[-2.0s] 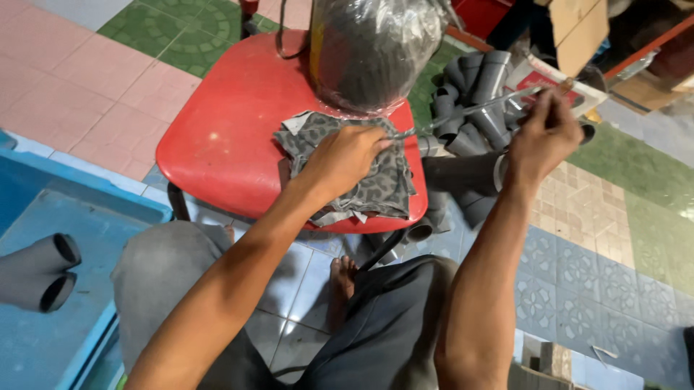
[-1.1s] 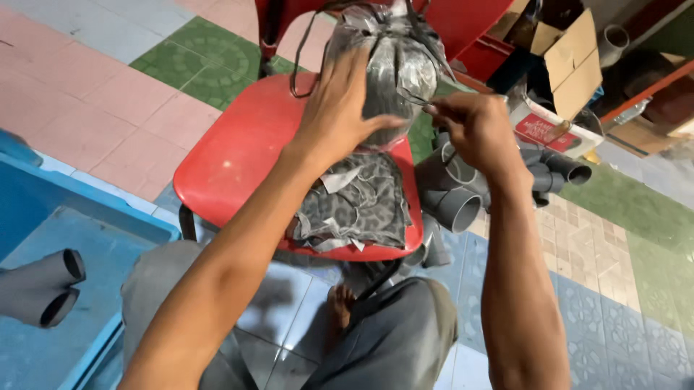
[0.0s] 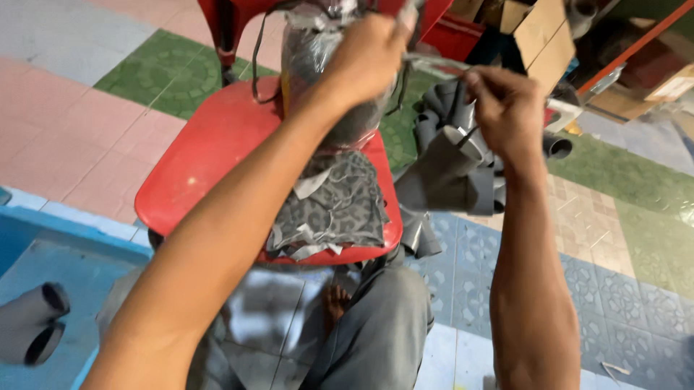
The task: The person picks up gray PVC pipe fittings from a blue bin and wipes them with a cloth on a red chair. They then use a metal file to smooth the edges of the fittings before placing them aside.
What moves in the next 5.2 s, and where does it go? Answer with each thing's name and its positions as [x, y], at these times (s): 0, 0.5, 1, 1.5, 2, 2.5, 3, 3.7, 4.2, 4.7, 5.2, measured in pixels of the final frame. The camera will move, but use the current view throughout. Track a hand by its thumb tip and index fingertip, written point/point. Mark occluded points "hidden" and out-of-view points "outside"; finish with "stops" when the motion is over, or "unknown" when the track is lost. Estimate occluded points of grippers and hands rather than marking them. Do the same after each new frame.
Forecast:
gray plastic tying strap: [434, 64] [284, 118] [225, 138] [221, 143] [216, 139] [252, 156] [262, 129] [292, 126] [310, 111] [285, 121] [290, 124]
dark gray PVC Y-fitting: [447, 179] [403, 225] [409, 183] hidden hidden hidden hidden hidden [397, 224] [389, 246] [398, 247]
left hand: [415, 6]/[389, 60] [212, 88]/[224, 95] [169, 133]/[150, 147] [174, 134]/[164, 148] [165, 118]/[150, 142] [170, 117]/[165, 126] [273, 141]/[271, 126] [289, 108]/[287, 103] [237, 74]/[236, 67] [176, 53]/[172, 54] [150, 67]/[149, 70]
right hand: [470, 76]/[459, 82] [340, 137]/[357, 152] [269, 143]/[267, 141] [270, 146]/[266, 147] [273, 146]/[262, 143] [274, 147]/[261, 146] [267, 128]/[263, 119] [298, 137]/[298, 127] [381, 146]/[379, 152] [351, 180]/[357, 179] [397, 172]/[393, 177]

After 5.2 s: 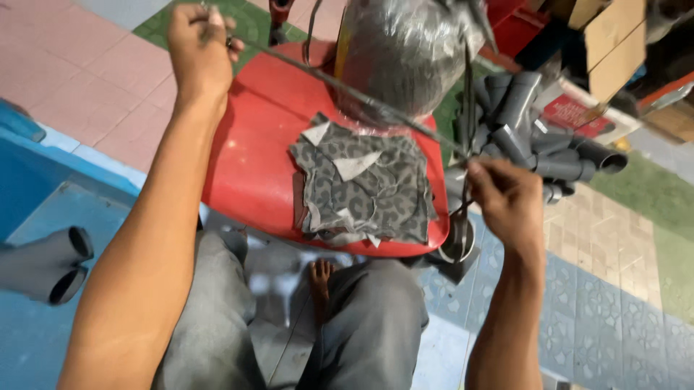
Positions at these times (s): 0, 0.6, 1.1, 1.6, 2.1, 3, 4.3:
gray plastic tying strap: [358, 95] [356, 100] [392, 120] [400, 81] [305, 99] [287, 95] [267, 107]
dark gray PVC Y-fitting: [455, 247] [458, 240] [476, 254] [490, 223] [478, 212] [459, 194] hidden
left hand: [213, 10]/[211, 14] [233, 44]/[231, 45] [287, 52]/[289, 77] [261, 38]/[257, 44] [215, 73]/[212, 74] [214, 94]/[214, 96] [232, 87]/[216, 109]
right hand: [470, 165]/[463, 170] [465, 142]/[455, 152] [530, 176]/[523, 177] [551, 108]/[540, 111] [386, 130]/[402, 144] [346, 134]/[345, 111] [300, 124]/[303, 115]

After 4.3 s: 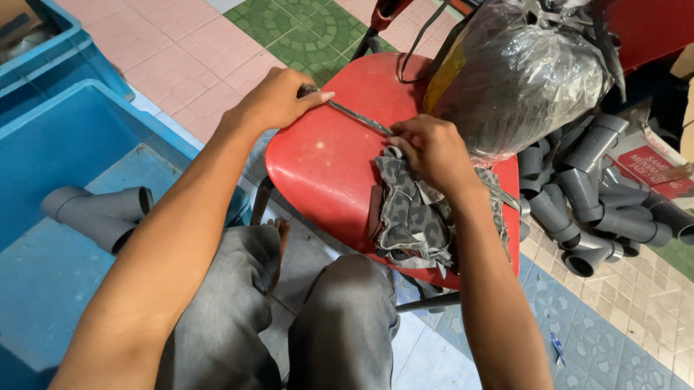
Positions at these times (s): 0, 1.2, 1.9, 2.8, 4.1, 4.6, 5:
gray plastic tying strap: [360, 117] [340, 106] [397, 116] [424, 130] hidden hidden [469, 159]
gray PVC Y-fitting: [100, 214] [100, 214] [100, 214] [100, 214] [98, 228] [127, 236] [98, 162]
left hand: [331, 93]/[310, 110] [331, 98]/[330, 88] [381, 130]/[383, 111] [402, 132]/[414, 129] [94, 237]/[86, 252] [108, 224]/[105, 248] [67, 147]/[47, 172]
right hand: [389, 140]/[392, 131] [346, 110]/[343, 104] [416, 116]/[409, 116] [431, 139]/[428, 128] [135, 226]/[130, 215] [148, 248]/[157, 230] [101, 208]/[143, 171]

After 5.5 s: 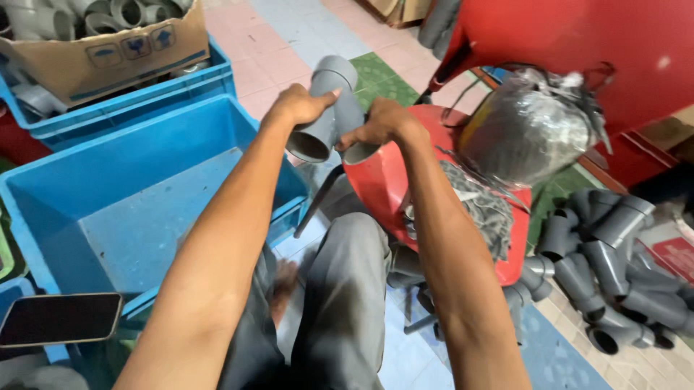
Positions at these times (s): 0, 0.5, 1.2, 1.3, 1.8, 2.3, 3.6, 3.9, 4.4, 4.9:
leopard-print cloth: [466, 211] [455, 209] [412, 172] [421, 153] [421, 154] [436, 148] [438, 189] [452, 165] [450, 164] [437, 167]
gray PVC Y-fitting: [331, 110] [399, 161] [403, 155] [393, 172] [400, 170] [403, 167] [417, 152] [407, 167] [428, 162] [402, 164]
left hand: [341, 96]/[305, 97] [409, 156]/[373, 133] [399, 152]/[387, 144] [396, 151]/[387, 145] [406, 147]/[395, 142] [405, 141]/[400, 134] [409, 135]/[402, 126] [406, 155]/[408, 152] [405, 161]/[409, 122] [373, 169]/[378, 146]
right hand: [337, 152]/[364, 136] [419, 256]/[439, 189] [421, 209]/[410, 167] [429, 184]/[419, 146] [427, 179]/[428, 141] [430, 169]/[434, 131] [451, 178]/[441, 180] [474, 165]/[475, 156] [437, 181]/[449, 148] [425, 189]/[434, 157]

